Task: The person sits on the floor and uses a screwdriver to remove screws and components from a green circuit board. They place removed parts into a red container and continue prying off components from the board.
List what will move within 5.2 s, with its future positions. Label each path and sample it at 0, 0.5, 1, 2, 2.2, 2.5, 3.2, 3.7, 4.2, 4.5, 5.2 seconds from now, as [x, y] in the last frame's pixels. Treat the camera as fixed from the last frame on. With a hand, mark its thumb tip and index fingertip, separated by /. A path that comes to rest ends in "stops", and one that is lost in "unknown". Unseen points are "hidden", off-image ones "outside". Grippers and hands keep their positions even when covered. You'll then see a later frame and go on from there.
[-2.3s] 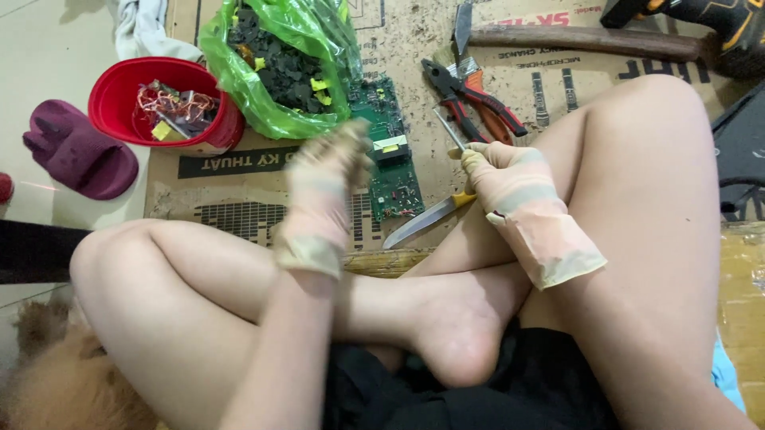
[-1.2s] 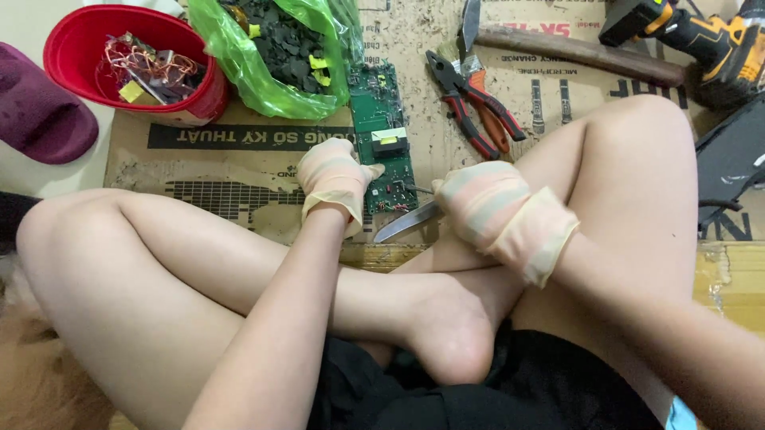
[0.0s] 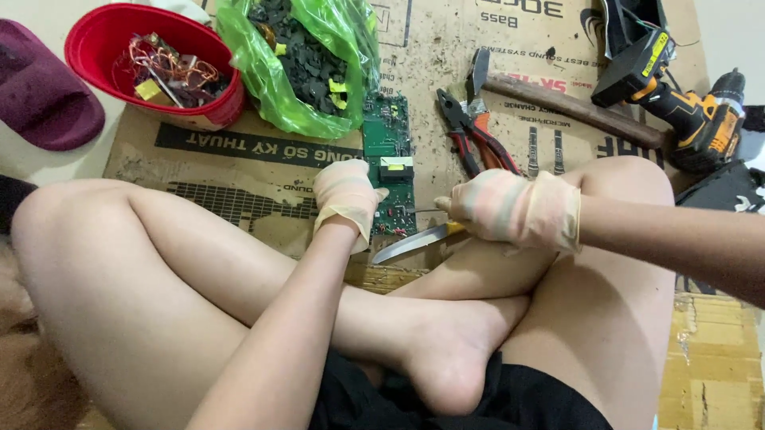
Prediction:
green circuit board: [390, 165] [388, 166] [395, 159] [407, 155] [410, 159] [403, 160] [401, 157] [395, 160] [401, 151] [389, 161] [404, 162]
screwdriver: [448, 208] [448, 217] [456, 213] [439, 217] [435, 218] [430, 219] [456, 227] [449, 224] [463, 165] [436, 149] [449, 187]
left hand: [378, 201]/[359, 180] [376, 197]/[362, 178] [381, 179]/[359, 179] [390, 203]/[392, 196] [387, 208]/[389, 197] [387, 210]/[389, 200] [387, 228]/[387, 221] [394, 232]/[394, 227] [397, 170]/[381, 140] [389, 179]/[381, 160] [397, 179]/[395, 162]
right hand: [459, 216]/[457, 220] [445, 216]/[448, 229] [459, 231]/[449, 210] [460, 262]/[447, 229] [460, 244]/[468, 236] [422, 218]/[430, 235] [457, 242]/[460, 227] [453, 230]/[449, 225] [470, 181]/[459, 159] [439, 158]/[445, 144] [437, 191]/[443, 189]

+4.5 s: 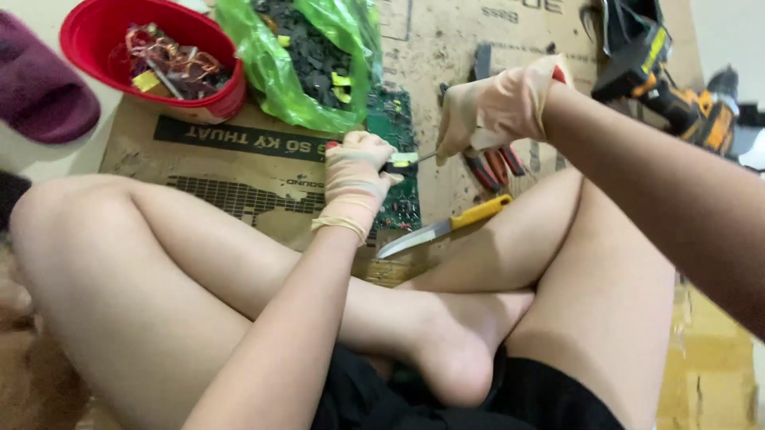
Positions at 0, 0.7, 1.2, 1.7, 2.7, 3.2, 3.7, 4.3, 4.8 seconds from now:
green circuit board: [393, 160] [408, 160] [402, 156] [401, 148] [408, 160] [411, 157] [422, 161] stops
screwdriver: [445, 149] [455, 188] [437, 206] [431, 199] [439, 159] [443, 203] [445, 204] [445, 194] [457, 146]
left hand: [393, 178]/[386, 158] [401, 177]/[400, 161] [407, 168]/[404, 145] [386, 141]/[391, 104] [392, 152]/[399, 123] [399, 103]/[409, 71] [418, 118]/[413, 94] [418, 122]/[415, 100] [423, 124]/[421, 100]
right hand: [449, 159]/[453, 145] [444, 191]/[449, 190] [434, 207]/[439, 200] [429, 212]/[440, 204] [447, 158]/[448, 159] [445, 209]/[451, 221] [437, 217]/[450, 218] [448, 221]/[458, 212] [479, 139]/[501, 130]

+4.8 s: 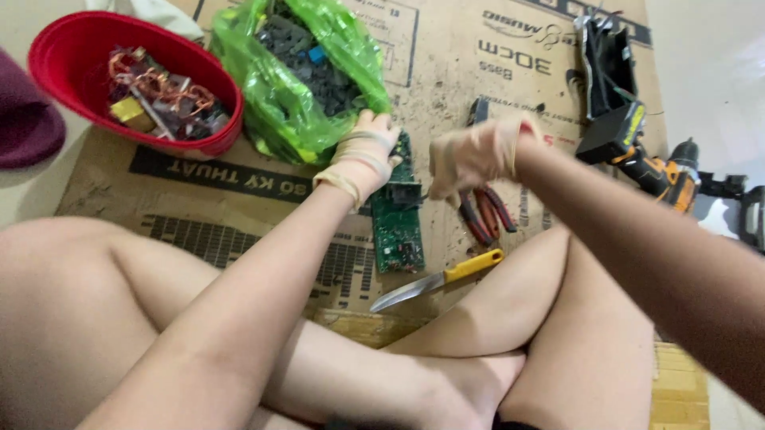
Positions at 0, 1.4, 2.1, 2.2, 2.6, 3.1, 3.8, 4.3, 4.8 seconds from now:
green circuit board: [397, 202] [372, 196] [373, 193] [375, 191] [374, 189] [368, 189] [368, 189] [368, 193] [374, 189]
screwdriver: [436, 192] [426, 228] [424, 228] [425, 228] [424, 224] [420, 224] stops
black transformer with yellow tape: [405, 192] [394, 188] [388, 186] [387, 186] [384, 185] [380, 180] [369, 179] [370, 186] [374, 189]
left hand: [398, 160]/[395, 135] [386, 194]/[365, 177] [379, 196]/[381, 185] [379, 198]/[384, 187] [385, 188]/[382, 168] [380, 187]/[378, 162] [360, 167]/[360, 138] [363, 186]/[367, 172] [377, 174]/[347, 182]
right hand: [457, 186]/[480, 179] [438, 237]/[450, 246] [433, 239]/[443, 247] [433, 238]/[442, 247] [433, 238]/[441, 245] [432, 237]/[437, 243] [429, 240]/[435, 246] [420, 257]/[434, 251] [431, 242]/[434, 247]

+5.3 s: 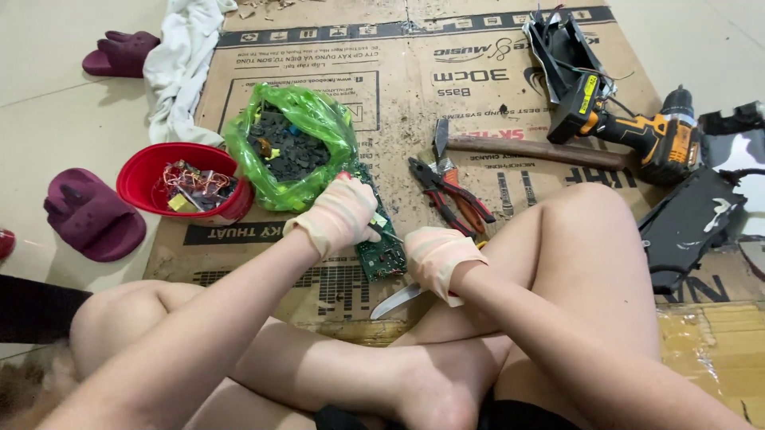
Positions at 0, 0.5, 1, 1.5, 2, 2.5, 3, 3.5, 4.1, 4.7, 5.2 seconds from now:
green circuit board: [372, 223] [366, 223] [366, 221] [363, 223] [367, 223] [369, 223] [361, 222] [355, 222] [371, 193] [359, 209] [360, 208]
screwdriver: [405, 242] [404, 239] [388, 253] [390, 249] [391, 249] [396, 251] [405, 233] [389, 242] [359, 260] stops
black transformer with yellow tape: [377, 222] hidden hidden hidden hidden hidden [363, 216] [357, 211] [376, 190] [370, 211] [379, 207]
left hand: [373, 240]/[359, 204] [372, 204]/[347, 226] [372, 209]/[347, 196] [352, 204]/[356, 198] [364, 215]/[370, 204] [379, 234]/[362, 208] [336, 197]/[345, 190] [306, 212]/[336, 204] [335, 193]/[343, 210] [352, 180]/[361, 205] [368, 173]/[377, 205]
right hand: [420, 251]/[421, 267] [423, 270]/[428, 260] [403, 270]/[414, 271] [407, 295]/[417, 271] [410, 306]/[421, 267] [412, 304]/[421, 274] [392, 224]/[432, 251] [366, 223]/[380, 216] [350, 171]/[372, 185] [366, 189]/[384, 208] [370, 188]/[388, 202]

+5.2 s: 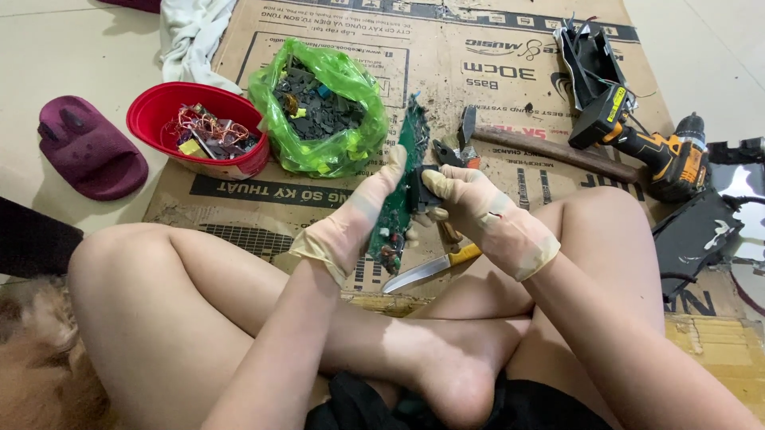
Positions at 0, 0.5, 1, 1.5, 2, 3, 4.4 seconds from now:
green circuit board: [399, 188] [398, 162] [388, 184] [399, 153] [428, 157] [410, 201] [430, 159]
black transformer with yellow tape: [424, 188] [424, 174] [413, 185] [414, 181] [431, 189] [430, 197] [435, 206]
left hand: [415, 153]/[411, 189] [412, 149]/[416, 182] [385, 154]/[405, 182] [395, 160]/[407, 170] [439, 202]/[417, 149] [412, 185]/[422, 191] [437, 200]/[425, 152]
right hand: [416, 169]/[430, 185] [401, 177]/[422, 163] [388, 202]/[406, 161] [451, 160]/[425, 206] [432, 165]/[423, 207] [430, 207]/[407, 209] [436, 177]/[429, 189]

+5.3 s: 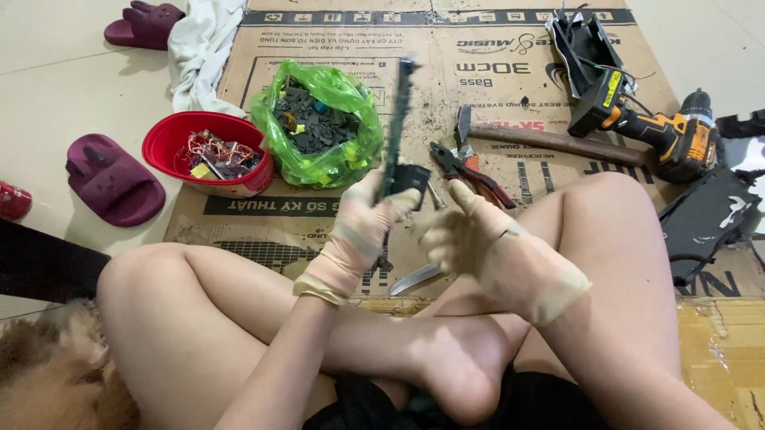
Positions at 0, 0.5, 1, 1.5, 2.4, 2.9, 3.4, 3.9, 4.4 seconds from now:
green circuit board: [392, 165] [448, 159] [421, 179] [407, 180] [417, 214] [439, 166] [414, 160] [390, 178] [385, 180]
black transformer with yellow tape: [410, 184] [442, 193] [438, 196] [426, 202] [435, 212] [435, 205] [427, 185] [445, 205] [499, 189]
left hand: [417, 196]/[413, 175] [448, 209]/[436, 153] [416, 175]/[428, 188] [433, 179]/[423, 183] [416, 178]/[430, 194] [432, 212]/[416, 160] [409, 176]/[411, 167] [370, 155]/[399, 167] [375, 160]/[413, 182]
right hand: [454, 182]/[431, 224] [455, 172]/[433, 204] [423, 210]/[433, 174] [438, 209]/[428, 164] [428, 195]/[433, 195] [445, 192]/[422, 236] [412, 196]/[424, 188] [445, 209]/[447, 187] [501, 208]/[491, 184]

